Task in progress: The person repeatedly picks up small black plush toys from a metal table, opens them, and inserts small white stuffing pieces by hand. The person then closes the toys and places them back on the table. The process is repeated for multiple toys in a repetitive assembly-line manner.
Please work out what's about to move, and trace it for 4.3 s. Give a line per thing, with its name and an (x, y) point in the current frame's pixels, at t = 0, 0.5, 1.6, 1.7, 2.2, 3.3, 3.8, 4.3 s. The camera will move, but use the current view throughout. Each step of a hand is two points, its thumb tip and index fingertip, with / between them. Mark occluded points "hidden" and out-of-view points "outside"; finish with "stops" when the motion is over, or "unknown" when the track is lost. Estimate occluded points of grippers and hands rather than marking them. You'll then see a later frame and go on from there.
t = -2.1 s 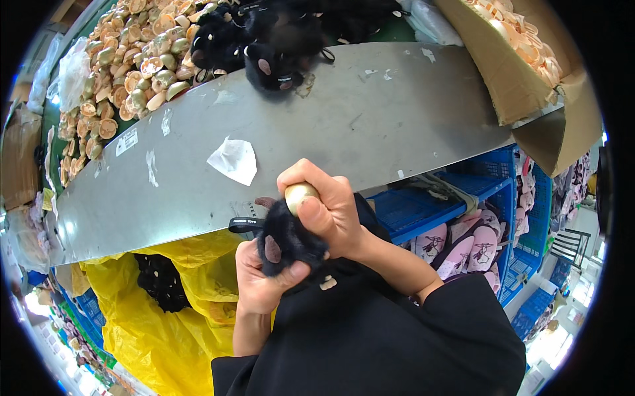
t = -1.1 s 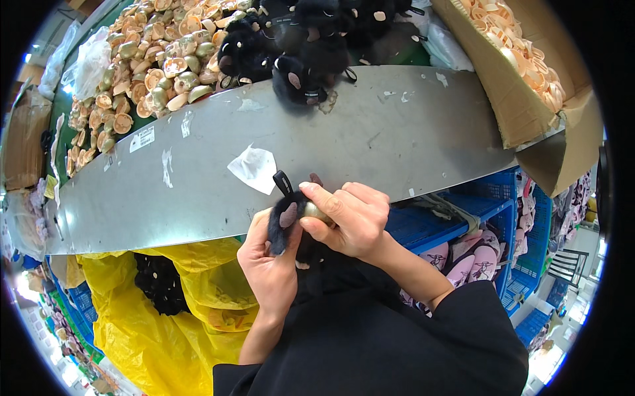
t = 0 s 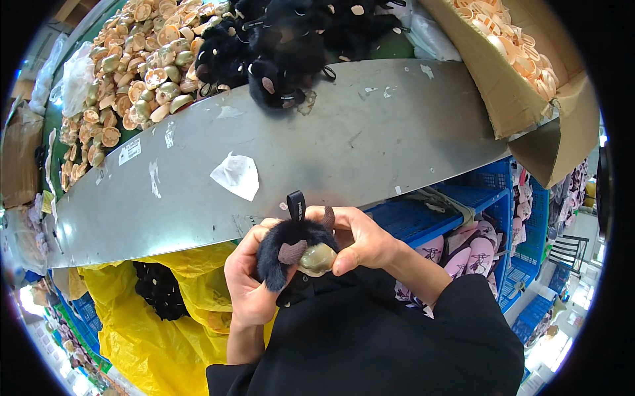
black plush toy: (290, 247) (306, 261) (308, 248) (307, 255) (297, 238) (300, 230) (268, 228) (246, 226)
gold plastic doll face: (316, 258) (313, 285) (306, 265) (306, 270) hidden hidden hidden hidden
left hand: (300, 258)/(289, 244) (302, 267)/(291, 256) (301, 272)/(287, 244) (303, 272)/(287, 247) (306, 246)/(279, 242) (303, 273)/(267, 196) (267, 237)/(244, 214) (247, 238)/(223, 216)
right hand: (332, 274)/(291, 233) (317, 304)/(311, 263) (302, 277)/(323, 257) (304, 276)/(324, 260) (301, 248)/(313, 236) (323, 230)/(320, 234) (472, 90)/(473, 70) (472, 9)/(475, 2)

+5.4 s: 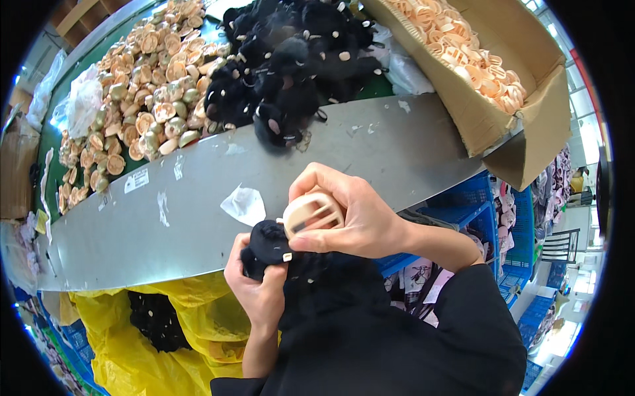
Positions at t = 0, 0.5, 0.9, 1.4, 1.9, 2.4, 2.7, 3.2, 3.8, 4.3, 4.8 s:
black plush toy: (272, 247) (273, 248) (261, 250) (268, 279) (240, 279) (257, 258) (256, 249) (315, 311) (256, 230) (267, 220) (264, 233)
peach slotted plastic cap: (314, 218) (311, 237) (301, 251) (287, 255) (269, 285) (296, 257) (275, 249) (329, 344) (280, 241) hidden hidden
left hand: (280, 256)/(271, 243) (283, 259)/(275, 247) (280, 256)/(266, 245) (302, 263)/(276, 246) (259, 268)/(220, 266) (274, 269)/(264, 268) (275, 259)/(266, 262) (308, 310)/(303, 304) (271, 250)/(262, 258) (281, 244)/(270, 241) (286, 247)/(269, 254)
right hand: (298, 239)/(297, 203) (299, 242)/(280, 213) (303, 268)/(298, 230) (286, 272)/(284, 233) (241, 266)/(261, 257) (264, 242)/(289, 247) (271, 243)/(274, 233) (267, 232)/(263, 243) (264, 242)/(292, 235) (272, 192)/(273, 190) (261, 196)/(274, 211)

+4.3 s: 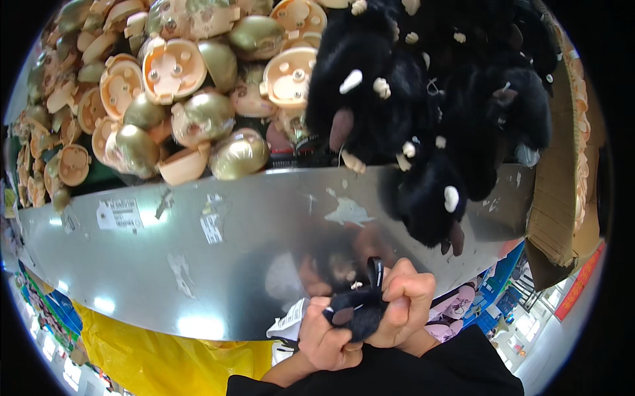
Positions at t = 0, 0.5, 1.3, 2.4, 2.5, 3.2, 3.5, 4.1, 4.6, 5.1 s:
black plush toy: (357, 310) (353, 330) hidden hidden hidden hidden hidden hidden hidden hidden
black plush toy: hidden hidden hidden (498, 123) (512, 169) (370, 353) (382, 344) (355, 348) (350, 359) (348, 366)
gold plastic doll face: hidden hidden hidden hidden (529, 188) (424, 354) (422, 352) (419, 350) (413, 350) (406, 351)
left hand: (358, 323)/(351, 326) (371, 340)/(348, 344) (235, 384)/(227, 382) (357, 356)/(353, 357) (376, 353)/(381, 356) (387, 359)/(373, 358) (373, 356)/(376, 343) (326, 351)/(344, 311) (330, 368)/(330, 316) (374, 389)/(367, 354)
right hand: (388, 298)/(385, 286) (376, 309)/(374, 307) (155, 142)/(134, 126) (512, 132)/(518, 120) (521, 185)/(514, 174) (397, 366)/(409, 352) (411, 359)/(409, 349) (399, 363)/(391, 354) (392, 372)/(388, 359) (381, 368)/(377, 359)

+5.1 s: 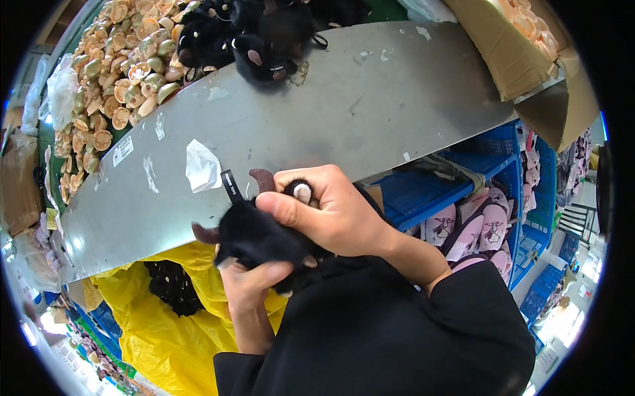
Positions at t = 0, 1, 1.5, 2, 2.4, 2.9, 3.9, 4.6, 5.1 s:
black plush toy: (263, 241) (279, 233) (274, 238) (265, 227) (272, 232) (259, 242) (253, 233) (250, 223) (260, 223)
gold plastic doll face: (313, 202) hidden hidden (313, 199) (327, 194) (312, 203) (312, 216) (292, 225) (303, 205)
left hand: (280, 259)/(268, 212) (229, 225)/(249, 194) (225, 234)/(240, 193) (255, 231)/(263, 189) (267, 241)/(257, 198) (298, 255)/(252, 191) (268, 229)/(261, 210) (281, 220)/(258, 204) (265, 226)/(258, 199)
right hand: (260, 205)/(282, 219) (266, 187)/(295, 209) (259, 189)/(279, 210) (271, 205)/(290, 206) (283, 202)/(297, 203) (276, 209)/(291, 197) (289, 217)/(287, 195) (278, 259)/(261, 197) (269, 230)/(281, 191)

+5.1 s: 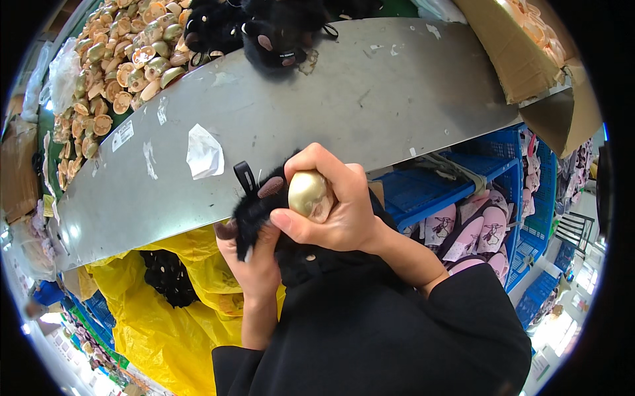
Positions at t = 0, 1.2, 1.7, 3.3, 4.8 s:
black plush toy: (263, 213) (279, 230) (249, 216) (275, 208) (290, 218)
gold plastic doll face: (310, 195) (298, 178) (275, 215) (308, 196) (313, 235)
left hand: (269, 216)/(261, 188) (270, 250)/(270, 188) (245, 224)/(233, 189) (285, 213)/(276, 206) (296, 240)/(275, 218)
right hand: (273, 220)/(287, 180) (266, 197)/(278, 178) (299, 184)/(290, 193) (288, 201)/(295, 166) (336, 247)/(291, 202)

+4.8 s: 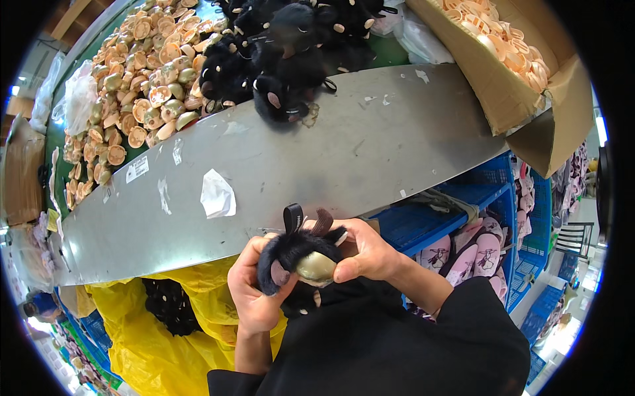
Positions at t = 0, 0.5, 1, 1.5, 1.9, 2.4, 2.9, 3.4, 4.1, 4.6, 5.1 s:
black plush toy: (296, 254) (303, 265) (327, 291) (343, 311) (394, 268) (399, 266) (389, 279) (365, 278) (327, 248) (313, 223) (290, 217)
gold plastic doll face: (316, 268) (325, 278) (351, 281) (376, 283) (395, 283) (396, 282) hidden hidden hidden hidden hidden
left hand: (301, 273)/(283, 254) (309, 282)/(299, 261) (324, 315)/(308, 280) (347, 316)/(326, 298) (390, 274)/(375, 251) (389, 283)/(373, 248) (408, 301)/(389, 252) (359, 281)/(342, 269) (333, 257)/(294, 240) (307, 269)/(280, 217) (295, 239)/(270, 222)
right hand: (335, 278)/(296, 241) (346, 289)/(307, 248) (327, 321)/(331, 283) (347, 320)/(353, 298) (380, 295)/(397, 260) (406, 304)/(405, 270) (380, 302)/(398, 281) (368, 284)/(384, 275) (336, 259)/(341, 244) (322, 247)/(316, 246) (465, 82)/(462, 67)

